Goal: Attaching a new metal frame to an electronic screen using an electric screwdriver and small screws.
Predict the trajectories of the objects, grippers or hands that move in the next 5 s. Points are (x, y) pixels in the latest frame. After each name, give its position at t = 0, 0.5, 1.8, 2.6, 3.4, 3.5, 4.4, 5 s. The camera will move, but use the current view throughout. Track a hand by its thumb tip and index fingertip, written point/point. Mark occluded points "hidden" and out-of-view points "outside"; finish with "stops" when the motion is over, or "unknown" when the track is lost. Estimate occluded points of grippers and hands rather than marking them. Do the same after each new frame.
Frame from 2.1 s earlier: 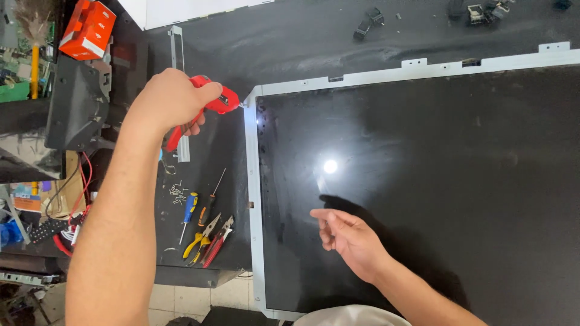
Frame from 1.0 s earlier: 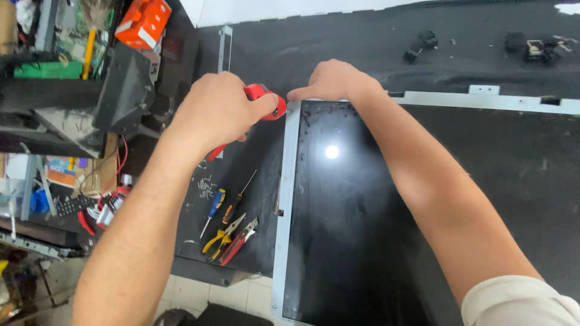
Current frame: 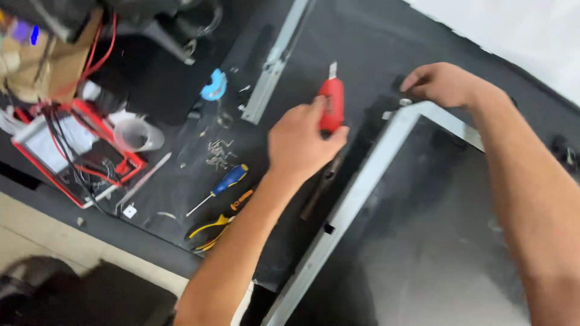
red electric screwdriver: (332, 106) (316, 98) (332, 94) (411, 138) (418, 136) (418, 136) (325, 162) (334, 167)
left hand: (344, 129)/(323, 110) (374, 139)/(351, 111) (334, 114)/(323, 82) (429, 141)/(392, 139) (435, 140)/(399, 144) (442, 140)/(400, 136) (333, 186)/(299, 149) (336, 188)/(304, 154)
right hand: (412, 91)/(405, 93) (401, 88)/(392, 96) (384, 112)/(385, 109) (406, 139)/(397, 129) (406, 142)/(391, 107) (407, 143)/(389, 108) (389, 148)/(385, 130) (395, 112)/(384, 126)

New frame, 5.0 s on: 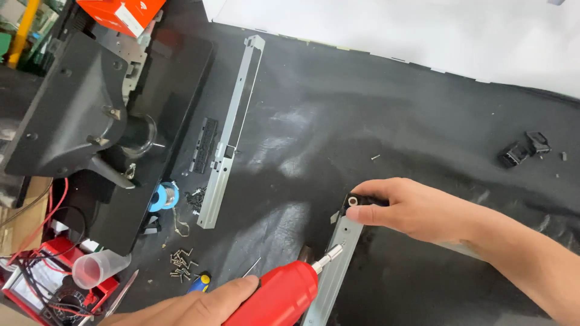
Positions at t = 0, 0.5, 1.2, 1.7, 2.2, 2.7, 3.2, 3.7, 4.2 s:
red electric screwdriver: (274, 299) (260, 305) (244, 312) (269, 306) (237, 286) (287, 196) stops
right hand: (349, 208)/(348, 216) (419, 210)/(406, 213) (421, 220)/(412, 229) (368, 224)/(343, 196) (392, 214)/(385, 203) (401, 205)/(392, 205) (385, 194)/(432, 212) (354, 210)/(399, 210) (349, 208)/(398, 212)

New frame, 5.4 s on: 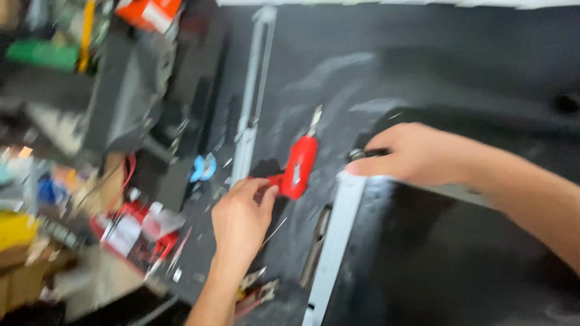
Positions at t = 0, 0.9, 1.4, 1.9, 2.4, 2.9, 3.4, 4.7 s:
red electric screwdriver: (298, 168) (292, 171) (292, 171) (300, 167) (275, 186) (274, 259) (283, 244) (306, 220)
left hand: (275, 191)/(268, 187) (361, 196)/(361, 190) (363, 201)/(362, 195) (321, 180)/(296, 156) (286, 208)/(272, 168) (279, 295)/(271, 234) (287, 275)/(279, 220) (304, 247)/(295, 201)
right hand: (347, 169)/(370, 176) (357, 183)/(370, 178) (359, 186)/(380, 173) (355, 183)/(389, 162) (347, 179)/(399, 150) (342, 178)/(400, 157) (338, 178)/(395, 161) (340, 175)/(392, 163)

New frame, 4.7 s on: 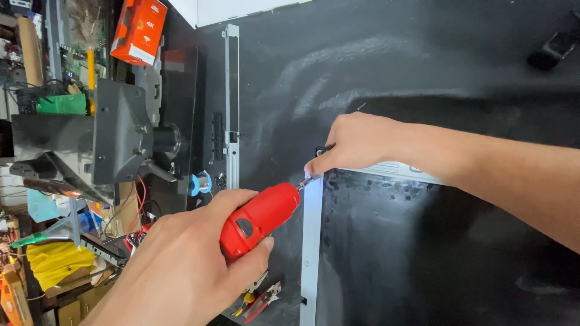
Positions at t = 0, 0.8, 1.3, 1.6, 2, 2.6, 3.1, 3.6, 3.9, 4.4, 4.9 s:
red electric screwdriver: (259, 219) (262, 216) (263, 214) (263, 212) (265, 210) (253, 226) (198, 242) (289, 147) (282, 160) stops
left hand: (262, 245)/(256, 202) (267, 242)/(262, 207) (269, 239)/(263, 199) (268, 235)/(265, 203) (271, 230)/(266, 198) (258, 256)/(254, 212) (212, 261)/(195, 222) (307, 175)/(277, 138) (145, 247)/(138, 239) (241, 245)/(237, 237) (245, 236)/(243, 226)
right hand: (307, 170)/(354, 150) (308, 168)/(356, 153) (309, 167)/(355, 158) (311, 167)/(355, 157) (311, 168)/(356, 160) (306, 172)/(354, 145) (298, 174)/(315, 146) outside/(496, 303) outside (334, 252)/(345, 236) (323, 155)/(337, 168)

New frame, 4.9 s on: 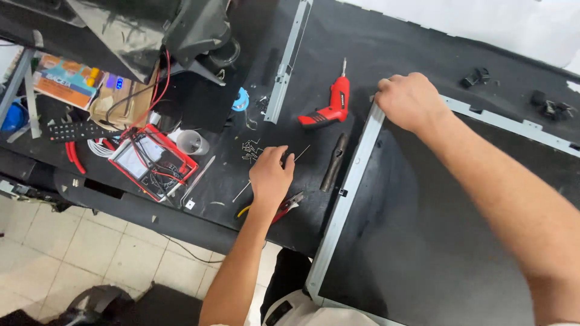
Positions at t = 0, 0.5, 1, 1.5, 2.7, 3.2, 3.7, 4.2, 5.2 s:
red electric screwdriver: (337, 101) (337, 101) (337, 101) (337, 101) hidden (351, 324) outside outside outside
left hand: (291, 155)/(285, 149) (280, 159)/(277, 153) (235, 183)/(232, 178) (260, 193)/(257, 187) unknown
right hand: (386, 98)/(393, 107) (389, 97)/(397, 104) (392, 100)/(398, 104) (388, 102)/(400, 104) outside outside outside outside outside

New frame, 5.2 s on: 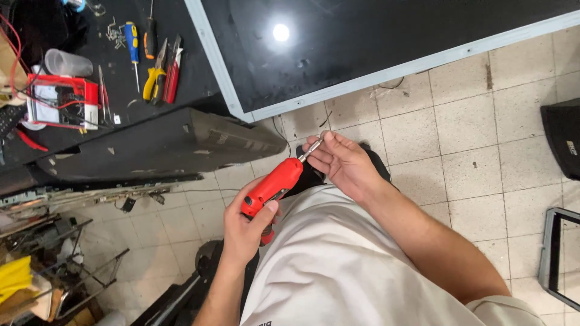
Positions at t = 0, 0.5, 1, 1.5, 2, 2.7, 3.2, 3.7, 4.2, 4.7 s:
red electric screwdriver: (272, 187) (266, 151) (274, 125) (281, 113) stops
small metal screw: (323, 136) (296, 108) (292, 109) (295, 104) (311, 95) (311, 97) (310, 98) (310, 99) (310, 99) hidden
left hand: (277, 203)/(270, 180) (277, 165)/(257, 144) (281, 139)/(260, 122) (284, 130)/(265, 112) (288, 124)/(267, 109) (288, 123)/(266, 108) (288, 125)/(266, 111) (289, 124)/(267, 110) (290, 124)/(267, 110) (288, 123)/(265, 105)
right hand: (328, 133)/(321, 137) (295, 109)/(287, 107) (292, 110)/(284, 109) (290, 114)/(285, 111) (300, 113)/(304, 108) (297, 107)/(301, 100) stops

